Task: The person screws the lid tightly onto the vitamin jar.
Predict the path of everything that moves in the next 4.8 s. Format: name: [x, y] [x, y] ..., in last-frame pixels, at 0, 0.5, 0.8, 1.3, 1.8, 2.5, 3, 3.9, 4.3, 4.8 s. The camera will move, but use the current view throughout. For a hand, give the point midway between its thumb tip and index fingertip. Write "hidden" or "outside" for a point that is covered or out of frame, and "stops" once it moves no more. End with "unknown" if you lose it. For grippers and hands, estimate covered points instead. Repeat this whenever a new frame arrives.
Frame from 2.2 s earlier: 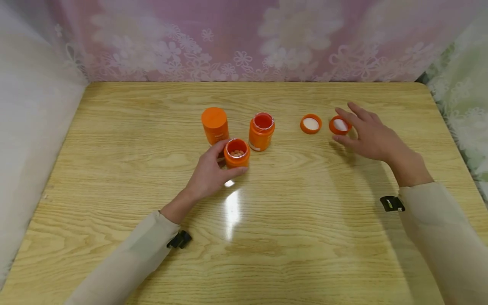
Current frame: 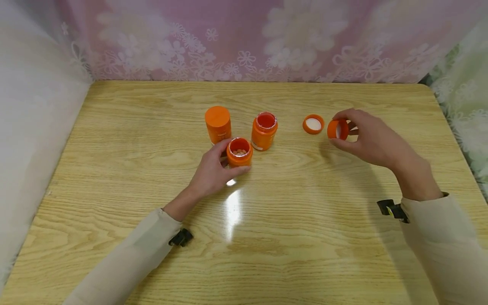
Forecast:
orange lid with white liner: [338, 130] [307, 140] [283, 146] [259, 144] [238, 141] [236, 143] stops
right hand: [336, 134] [305, 143] [281, 150] [258, 146] [245, 147] [243, 151] [244, 152] [246, 154] [246, 156] [240, 143]

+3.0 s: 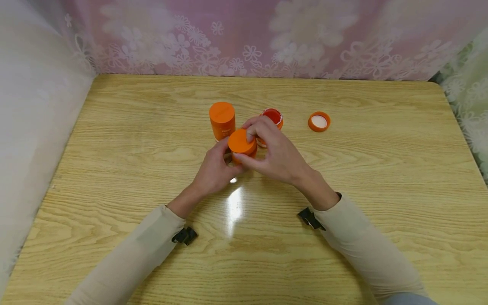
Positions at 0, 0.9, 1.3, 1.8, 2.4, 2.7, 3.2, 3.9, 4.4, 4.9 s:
right hand: [248, 149] [251, 151] [251, 153] [245, 140] [237, 148] stops

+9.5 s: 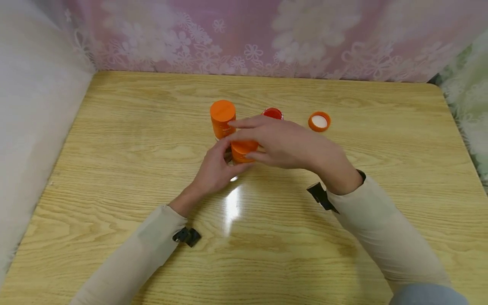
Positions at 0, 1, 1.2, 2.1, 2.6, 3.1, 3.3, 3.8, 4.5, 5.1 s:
left hand: [255, 150] [254, 149] [254, 151] [255, 150] [255, 151] [255, 152] [254, 152] [254, 152] [250, 151] [239, 173]
right hand: [242, 149] [241, 151] [242, 149] [245, 150] [244, 149] [245, 149] [245, 148] [245, 147] [243, 149] [300, 117]

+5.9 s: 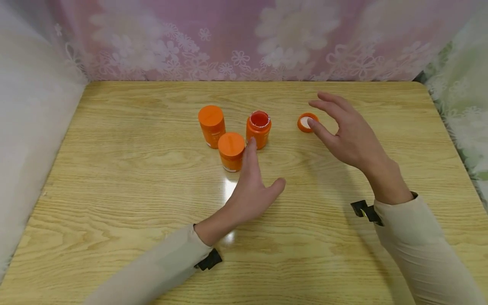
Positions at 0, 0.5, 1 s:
left hand: [273, 156] [268, 144] [264, 129]

